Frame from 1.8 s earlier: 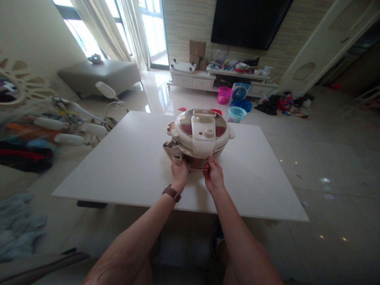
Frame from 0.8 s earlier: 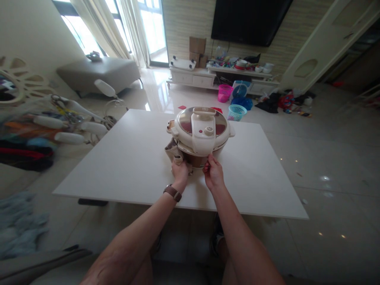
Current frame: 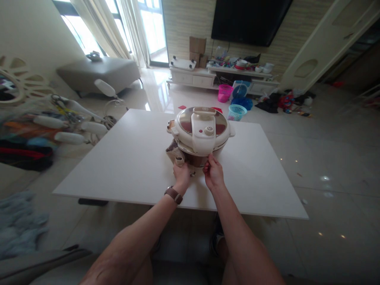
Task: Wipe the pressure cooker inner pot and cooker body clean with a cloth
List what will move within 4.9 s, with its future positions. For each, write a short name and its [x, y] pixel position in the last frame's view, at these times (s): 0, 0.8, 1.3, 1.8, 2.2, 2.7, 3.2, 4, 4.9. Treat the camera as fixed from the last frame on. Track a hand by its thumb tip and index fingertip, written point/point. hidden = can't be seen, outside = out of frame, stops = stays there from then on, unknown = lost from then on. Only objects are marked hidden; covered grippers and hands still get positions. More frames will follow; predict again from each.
beige and brown patterned cloth: [176, 154] [177, 154] [177, 154] [177, 154] [180, 159] [182, 160] [180, 158] [185, 164] [182, 162]
left hand: [187, 161]/[184, 158] [186, 161]/[184, 157] [187, 161]/[184, 157] [187, 161]/[184, 157] [189, 164]/[188, 160] [192, 165]/[190, 161] [189, 163]/[187, 158] [194, 167]/[192, 166] [191, 166]/[189, 164]
right hand: [208, 150]/[209, 159] [208, 150]/[209, 159] [208, 150]/[209, 159] [208, 150]/[209, 159] [208, 150]/[209, 159] [208, 153]/[211, 156] [207, 153]/[211, 157] [216, 154]/[218, 155] [215, 155]/[215, 157]

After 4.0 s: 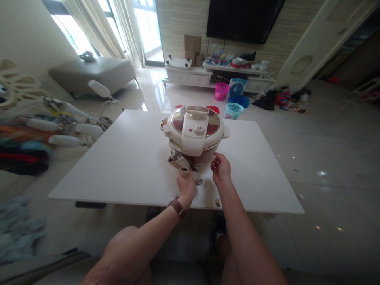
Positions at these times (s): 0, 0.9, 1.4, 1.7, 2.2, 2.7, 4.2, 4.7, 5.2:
beige and brown patterned cloth: [182, 164] [178, 162] [168, 150] [185, 163] [188, 166] [209, 172] [228, 141] [226, 144] [221, 155]
left hand: [191, 167]/[189, 165] [188, 166]/[186, 163] [176, 157]/[175, 155] [194, 169]/[193, 167] [198, 172]/[198, 169] [203, 174]/[203, 165] [182, 147]/[181, 150] [183, 149]/[180, 154] [183, 148]/[180, 155]
right hand: [213, 153]/[214, 154] [211, 154]/[212, 156] [212, 155]/[213, 157] [212, 155]/[214, 156] [215, 156]/[215, 157] [228, 160]/[217, 168] [218, 152]/[222, 148] [216, 153]/[219, 149] [210, 162]/[213, 159]

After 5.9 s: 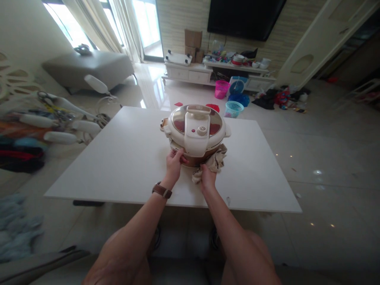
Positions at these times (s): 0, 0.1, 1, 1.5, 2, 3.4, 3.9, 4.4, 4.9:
beige and brown patterned cloth: [214, 162] [213, 162] [215, 161] [218, 170] [222, 183] [238, 203] [222, 176] [220, 171] [237, 160]
left hand: [184, 148]/[181, 153] [184, 148]/[180, 153] [184, 147]/[180, 152] [185, 154]/[189, 162] [210, 171]/[209, 172] [217, 188]/[221, 187] [207, 174]/[208, 170] [226, 194]/[226, 175] [186, 160]/[184, 159]
right hand: [202, 164]/[208, 160] [204, 163]/[212, 158] [210, 163]/[213, 158] unknown

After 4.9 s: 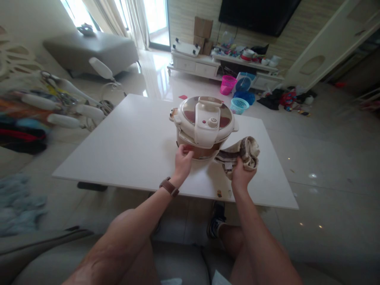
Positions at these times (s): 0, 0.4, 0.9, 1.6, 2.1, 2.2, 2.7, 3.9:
beige and brown patterned cloth: [242, 155] [231, 144] [221, 154] [220, 155] [224, 152] stops
left hand: [193, 151]/[192, 150] [186, 139]/[187, 145] [190, 136]/[186, 144] stops
right hand: [237, 156]/[244, 153] [220, 148]/[232, 139] [214, 151]/[213, 151] [217, 155]/[219, 154] stops

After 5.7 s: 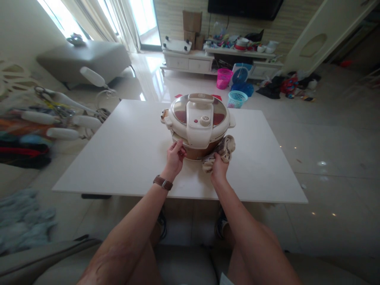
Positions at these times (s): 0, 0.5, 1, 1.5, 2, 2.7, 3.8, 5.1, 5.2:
beige and brown patterned cloth: [221, 152] [221, 152] [221, 152] [221, 152] [218, 155] [215, 155] [211, 159] [234, 145] [236, 145]
left hand: [183, 137]/[180, 148] [183, 137]/[179, 148] [183, 137]/[180, 148] [183, 138]/[180, 148] [183, 138]/[180, 148] [183, 138]/[181, 149] [182, 138]/[180, 148] [205, 145]/[205, 155] [201, 147]/[200, 156]
right hand: [216, 153]/[218, 151] [215, 153]/[218, 151] [215, 153]/[218, 151] [215, 154]/[217, 151] [213, 157]/[216, 154] [209, 156]/[213, 152] [212, 158]/[215, 154] [230, 146]/[233, 144] [233, 146]/[237, 143]

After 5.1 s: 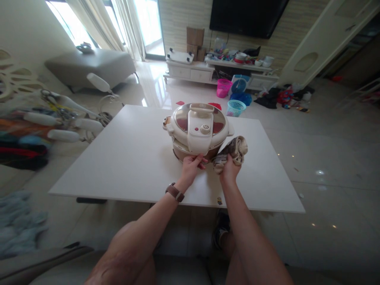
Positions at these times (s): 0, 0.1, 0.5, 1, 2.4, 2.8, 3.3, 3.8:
cream and brown pressure cooker: [198, 133] [197, 134] [181, 141] [176, 142] [182, 146] [204, 141] [207, 142] [206, 139]
beige and brown patterned cloth: [232, 153] [235, 152] [232, 155] [228, 155] [235, 159] [250, 158] [255, 161] [221, 166]
left hand: [204, 152]/[204, 162] [200, 154]/[199, 163] [148, 144]/[148, 156] [189, 163]/[189, 167] [151, 145]/[142, 132] [180, 136]/[170, 125] [201, 162]/[201, 167] [212, 177]/[207, 159]
right hand: [228, 154]/[232, 151] [231, 154]/[236, 151] [232, 154]/[236, 151] [229, 154]/[233, 151] [235, 157]/[239, 154] [250, 157]/[255, 154] [264, 164]/[261, 153] [228, 165]/[230, 155]

